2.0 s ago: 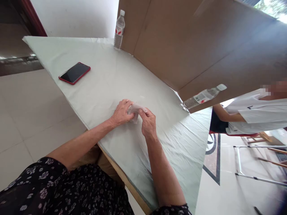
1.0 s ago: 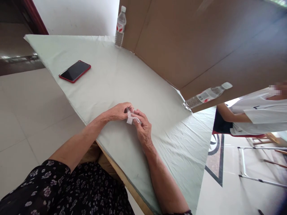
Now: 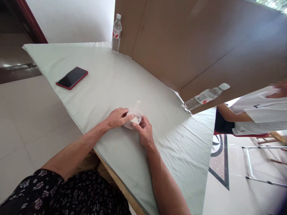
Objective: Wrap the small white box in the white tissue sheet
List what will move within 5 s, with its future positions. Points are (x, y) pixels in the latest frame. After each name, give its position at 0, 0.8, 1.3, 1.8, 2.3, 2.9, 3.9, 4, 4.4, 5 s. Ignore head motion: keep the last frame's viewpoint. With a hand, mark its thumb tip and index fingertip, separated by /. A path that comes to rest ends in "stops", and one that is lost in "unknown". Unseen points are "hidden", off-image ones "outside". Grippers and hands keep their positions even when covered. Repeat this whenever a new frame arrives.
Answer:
small white box with red logo: hidden hidden hidden (130, 123) (130, 124) (130, 130) (131, 125) (131, 125) (132, 124) (132, 120)
translucent white tissue sheet: (133, 118) (134, 117) (133, 117) (133, 117) (133, 119) (133, 126) (130, 125) (130, 125) (131, 124) (132, 121)
left hand: (133, 116)/(127, 119) (131, 123)/(134, 108) (132, 124)/(135, 109) (131, 123)/(138, 113) (131, 124)/(136, 118) (130, 130)/(136, 126) (135, 119)/(135, 121) (135, 118)/(134, 121) (135, 117)/(135, 119) (131, 113)/(131, 110)
right hand: (132, 122)/(134, 114) (130, 124)/(134, 116) (131, 123)/(134, 116) (134, 121)/(140, 112) (134, 122)/(139, 113) (141, 118)/(139, 116) (136, 122)/(133, 122) (135, 123)/(132, 123) (134, 125)/(140, 112) (130, 125)/(137, 113)

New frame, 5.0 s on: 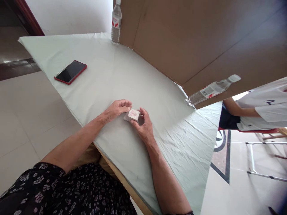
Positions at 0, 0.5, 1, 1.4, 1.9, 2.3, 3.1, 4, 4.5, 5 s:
translucent white tissue sheet: (133, 116) (134, 116) (134, 116) (133, 115) (135, 116) (139, 117) (139, 113) (141, 110) (140, 108) (138, 106)
left hand: (132, 108)/(133, 105) (131, 117)/(135, 104) (130, 115)/(134, 103) (129, 117)/(134, 104) (135, 117)/(135, 104) (135, 124)/(139, 107) (135, 122)/(137, 101) (135, 122)/(138, 101) (137, 114)/(135, 99) (135, 111)/(135, 106)
right hand: (131, 120)/(139, 108) (132, 120)/(139, 108) (133, 120)/(138, 109) (136, 114)/(135, 112) (141, 108)/(138, 109) (153, 104)/(150, 106) (146, 106)/(144, 111) (147, 109)/(146, 108) (149, 107)/(149, 107) (137, 113)/(141, 114)

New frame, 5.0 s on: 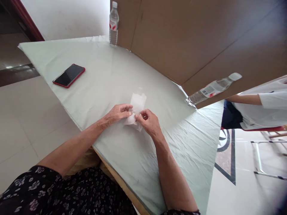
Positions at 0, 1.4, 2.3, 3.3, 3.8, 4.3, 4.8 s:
small white box with red logo: (132, 120) (134, 115) (134, 115) (134, 115) (154, 110) (164, 115) (164, 115)
translucent white tissue sheet: (137, 108) (137, 104) (135, 106) (134, 118) (133, 116) stops
left hand: (134, 113)/(134, 108) (117, 104)/(118, 104) (126, 111)/(126, 98) (129, 121)/(134, 103) (129, 123)/(132, 104) (130, 125)/(132, 105) (128, 128)/(129, 104)
right hand: (136, 115)/(140, 117) (150, 111)/(151, 112) (145, 110)/(144, 106) (138, 118)/(139, 111) (151, 114)/(154, 106) (145, 114)/(147, 105) (131, 132)/(135, 109)

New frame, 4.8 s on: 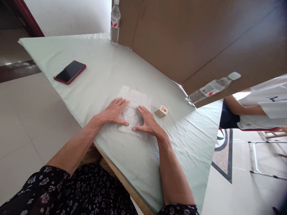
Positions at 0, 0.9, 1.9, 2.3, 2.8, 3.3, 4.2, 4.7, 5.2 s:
small white box with red logo: (162, 112) (162, 112) (140, 110) (134, 112) (134, 113) (134, 114) (136, 112) (134, 115) (133, 117)
translucent white tissue sheet: (133, 111) (133, 111) (133, 111) (133, 111) (133, 111) (132, 113) (135, 104) (134, 106) (133, 107)
left hand: (128, 125)/(129, 102) (130, 122)/(133, 107) (129, 124)/(131, 103) (129, 124)/(131, 103) (124, 123)/(126, 107) (124, 122)/(125, 125) (134, 110)/(130, 111) (133, 112)/(127, 113) (131, 113)/(127, 113)
right hand: (131, 129)/(135, 107) (130, 129)/(135, 107) (139, 115)/(140, 103) (134, 117)/(134, 105) (134, 117)/(134, 106) (137, 117)/(139, 103) (141, 112)/(142, 115) (139, 114)/(141, 117) (138, 114)/(140, 116)

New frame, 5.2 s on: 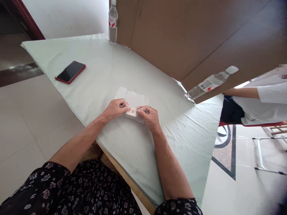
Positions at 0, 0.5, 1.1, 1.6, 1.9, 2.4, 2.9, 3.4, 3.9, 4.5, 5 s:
translucent white tissue sheet: (132, 104) (133, 105) (132, 101) (130, 101) (130, 101) (133, 100) (135, 101) (137, 102) (138, 101) (139, 107) (139, 105)
left hand: (130, 109)/(126, 109) (131, 109)/(127, 108) (126, 108)/(127, 103) (115, 107)/(114, 101) (116, 107)/(110, 102) (121, 107)/(117, 108) (128, 105)/(125, 106) (129, 104)/(128, 106) (128, 112)/(133, 114) (129, 114)/(132, 113) (130, 114)/(131, 114)
right hand: (137, 110)/(139, 113) (143, 107)/(145, 108) (131, 113)/(129, 113) (128, 114)/(126, 111) (128, 114)/(126, 111) (128, 113)/(127, 112) (127, 116)/(129, 114) (132, 117)/(131, 117) (136, 116)/(132, 119) (148, 116)/(149, 115) (140, 111)/(150, 101)

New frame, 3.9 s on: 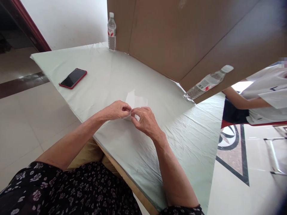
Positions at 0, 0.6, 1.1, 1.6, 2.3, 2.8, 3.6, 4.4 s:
translucent white tissue sheet: (135, 103) (137, 109) (137, 107) (132, 104) (133, 105) (132, 104) (134, 104) (131, 116)
left hand: (127, 113)/(131, 115) (128, 115)/(131, 114) (129, 116)/(130, 116) (129, 116)/(133, 112) (131, 113)/(131, 112) (130, 113)/(135, 112) (129, 112)/(129, 106) (125, 115)/(127, 112)
right hand: (134, 117)/(131, 120) (146, 117)/(148, 116) (139, 112)/(148, 103) (134, 110)/(138, 102) (140, 108)/(140, 98) (140, 104)/(141, 101) (132, 102)/(132, 104) (131, 120)/(128, 115)

